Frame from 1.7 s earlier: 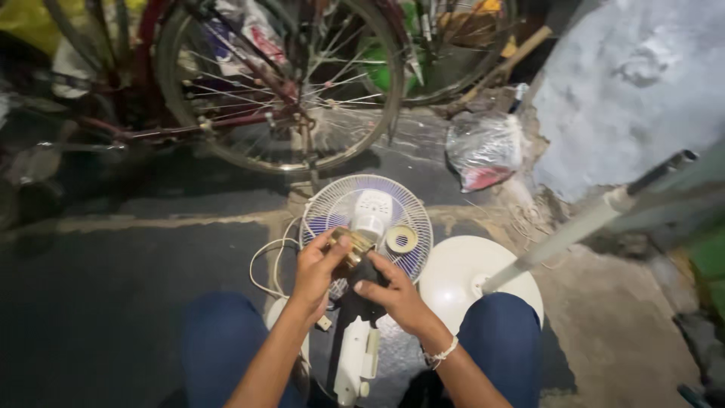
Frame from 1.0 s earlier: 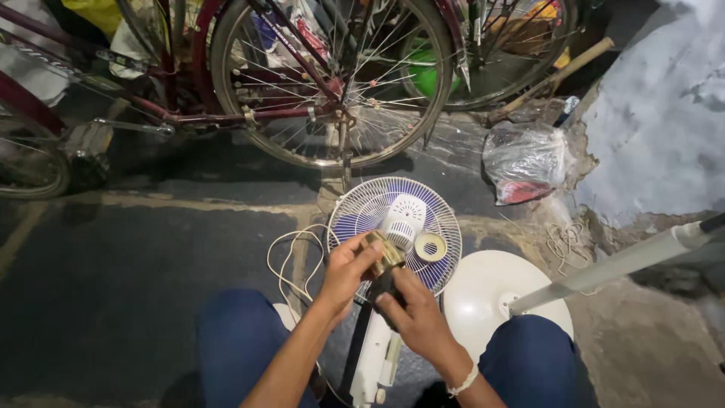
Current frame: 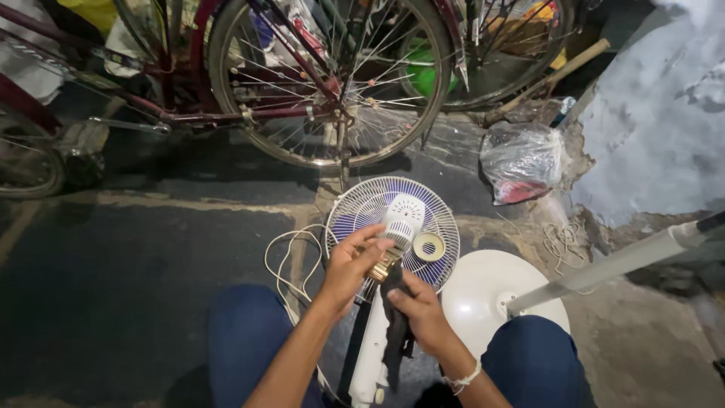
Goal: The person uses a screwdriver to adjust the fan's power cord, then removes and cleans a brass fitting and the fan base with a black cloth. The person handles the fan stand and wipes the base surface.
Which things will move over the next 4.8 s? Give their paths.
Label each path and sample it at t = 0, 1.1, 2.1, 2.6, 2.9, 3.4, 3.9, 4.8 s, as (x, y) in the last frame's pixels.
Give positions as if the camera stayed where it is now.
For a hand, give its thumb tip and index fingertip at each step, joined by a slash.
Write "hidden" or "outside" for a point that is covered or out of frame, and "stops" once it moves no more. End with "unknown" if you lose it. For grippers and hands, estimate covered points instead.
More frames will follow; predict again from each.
brass fitting: (383, 262) (374, 275) (385, 265) (388, 267) (394, 261) (398, 259) (402, 263) (397, 258)
black cloth: (394, 308) (380, 300) (398, 272) (404, 271) (411, 279) (411, 269) (416, 279) (412, 291)
left hand: (380, 246)/(383, 230) (380, 243)/(379, 263) (388, 243)/(385, 230) (390, 248)/(391, 234) (388, 239)/(401, 242) (397, 246)/(403, 239) (394, 248)/(402, 235) (382, 239)/(397, 226)
right hand: (392, 292)/(384, 267) (382, 308)/(381, 295) (407, 281)/(407, 254) (406, 275)/(409, 254) (411, 276)/(418, 257) (413, 271)/(421, 249) (418, 265)/(426, 252) (413, 264)/(416, 251)

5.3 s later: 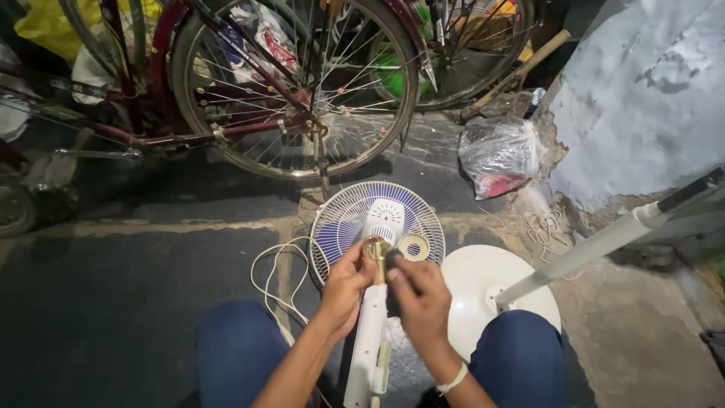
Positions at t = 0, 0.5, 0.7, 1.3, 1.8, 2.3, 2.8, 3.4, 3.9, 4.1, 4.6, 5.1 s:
brass fitting: (377, 261) (379, 262) (383, 268) (382, 264) (380, 262) (381, 267) (378, 266) (382, 262) (381, 262) (380, 265) (389, 270) (384, 259)
black cloth: (392, 283) (394, 275) (402, 294) (398, 297) (397, 300) (399, 290) (399, 302) (398, 298) (396, 302) (395, 281) (407, 299) (399, 284)
left hand: (375, 258)/(380, 238) (378, 261)/(383, 239) (381, 265)/(388, 245) (384, 272)/(384, 244) (378, 266)/(382, 240) (386, 281)/(387, 247) (378, 272)/(381, 243) (381, 267)/(379, 237) (375, 265)/(382, 242) (377, 268)/(383, 242) (385, 275)/(390, 248) (392, 281)/(385, 243)
right hand: (393, 276)/(396, 262) (395, 275)/(400, 258) (403, 264)/(401, 252) (402, 263)/(400, 253) (402, 265)/(399, 255) (401, 264)/(401, 249) (398, 269)/(399, 252) (402, 267)/(402, 254) (401, 271)/(401, 255) (398, 270)/(401, 252) (409, 262)/(404, 251) (406, 266)/(410, 248)

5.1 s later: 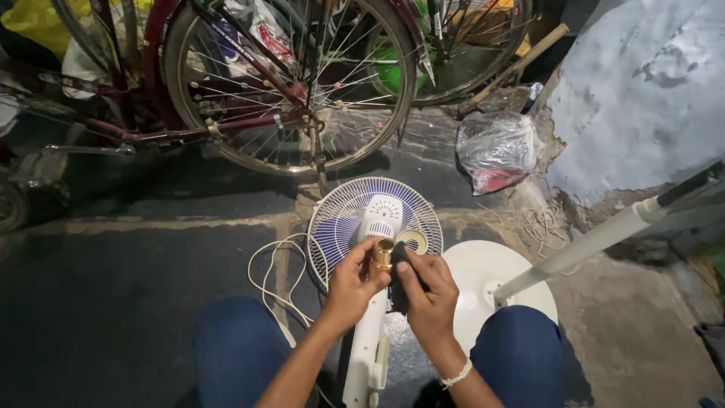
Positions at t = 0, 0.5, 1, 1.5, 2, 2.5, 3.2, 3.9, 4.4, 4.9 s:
brass fitting: (383, 256) (389, 273) (383, 266) (369, 252) (371, 251) (375, 255) (363, 246) (354, 252) (385, 211) (390, 208)
black cloth: (399, 281) (410, 292) (401, 292) (390, 292) (389, 289) (395, 294) (384, 305) (483, 269) (523, 277) (529, 286)
left hand: (391, 278)/(384, 240) (387, 290)/(389, 251) (386, 286)/(387, 249) (367, 254)/(371, 234) (366, 250)/(378, 233) (373, 255)/(380, 235) (365, 250)/(359, 229) (356, 251)/(340, 229) (391, 218)/(379, 198) (390, 221)/(385, 193)
right hand: (406, 263)/(409, 245) (407, 262)/(405, 247) (409, 256)/(402, 247) (390, 271)/(392, 255) (392, 270)/(394, 252) (402, 264)/(399, 252) (394, 272)/(387, 261) (518, 241)/(507, 234) (559, 258)/(553, 249) (559, 262)/(554, 257)

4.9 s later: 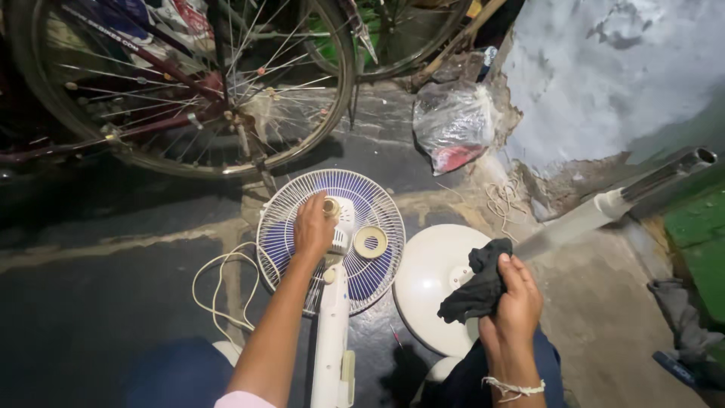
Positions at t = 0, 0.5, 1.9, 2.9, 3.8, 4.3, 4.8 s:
brass fitting: (328, 209) (328, 215) (367, 236) stops
black cloth: (478, 286) (478, 285) (479, 274) (477, 271) (382, 326) (371, 334) (371, 334)
left hand: (333, 221)/(323, 192) (334, 227)/(323, 196) (376, 237)/(358, 238) (374, 245)/(361, 223) (377, 287)/(363, 287) (371, 279)/(356, 279) (388, 268)/(375, 269)
right hand: (506, 257)/(502, 251) (506, 258)/(501, 251) (508, 255)/(501, 248) (485, 265)/(495, 249) (384, 319)/(395, 309) (421, 289)/(447, 293) (514, 236)/(538, 233)

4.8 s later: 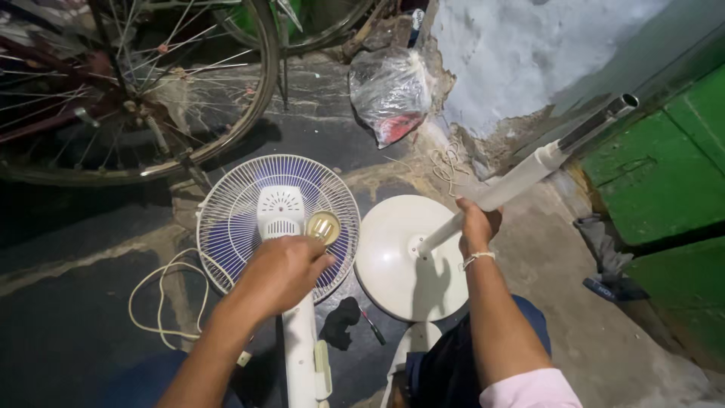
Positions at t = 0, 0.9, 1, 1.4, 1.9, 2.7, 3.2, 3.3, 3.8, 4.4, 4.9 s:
black cloth: (340, 323) (340, 323) (340, 323) (340, 323) (340, 323) (340, 323) (340, 323) (340, 323) (340, 323) (335, 319) (352, 274)
white fan stand with round base: (420, 249) (430, 247) (434, 245) (467, 216) (321, 312) outside (28, 340) (35, 339) (57, 331) (73, 309) (58, 310)
left hand: (332, 261)/(320, 263) (428, 404)/(453, 377) (415, 384)/(439, 353) (338, 247)/(315, 215) (237, 252)/(238, 218) outside outside outside outside outside outside
right hand: (460, 200)/(482, 192) (470, 186)/(481, 188) (477, 182)/(488, 190) (583, 100)/(576, 112) outside (251, 65)/(264, 77) (282, 149)/(283, 157) (284, 160)/(281, 161) (342, 227)/(348, 217) (317, 325)/(322, 317) (379, 262)/(375, 264)

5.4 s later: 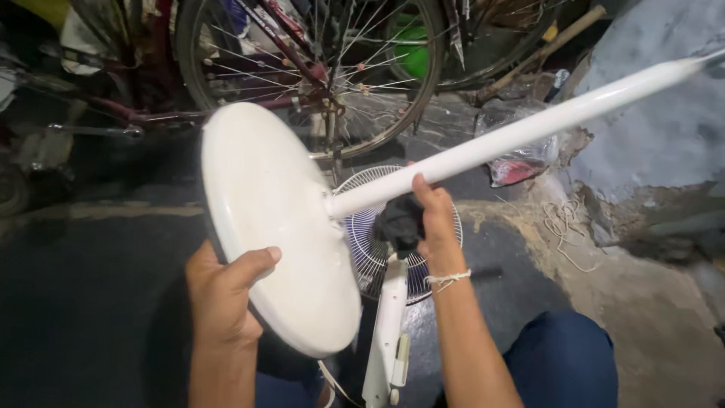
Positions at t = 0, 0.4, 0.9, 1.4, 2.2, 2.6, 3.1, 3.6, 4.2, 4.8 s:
black cloth: (401, 223) (442, 205) (500, 244) (457, 285) (448, 300) (437, 345) (421, 381) (450, 323) (440, 289) (433, 391)
white fan stand with round base: (328, 207) (371, 192) (425, 217) (443, 261) (421, 307) (428, 297) (417, 294) (417, 299) (419, 304) (423, 296)
left hand: (271, 253)/(263, 217) (249, 237)/(243, 195) (489, 214)/(439, 59) (510, 87)/(484, 89) (386, 209)/(381, 202) (375, 214)/(360, 206) (360, 219)/(350, 209) (353, 225)/(344, 208) (371, 233)/(359, 217) (347, 228)/(340, 220)
right hand: (416, 176)/(406, 177) (459, 132)/(461, 138) (489, 119)/(508, 121) (429, 214)/(445, 171) (444, 344)/(437, 295) (470, 379)/(445, 346) outside/(423, 386) (483, 377)/(453, 328) (468, 331)/(442, 294) outside/(428, 393)

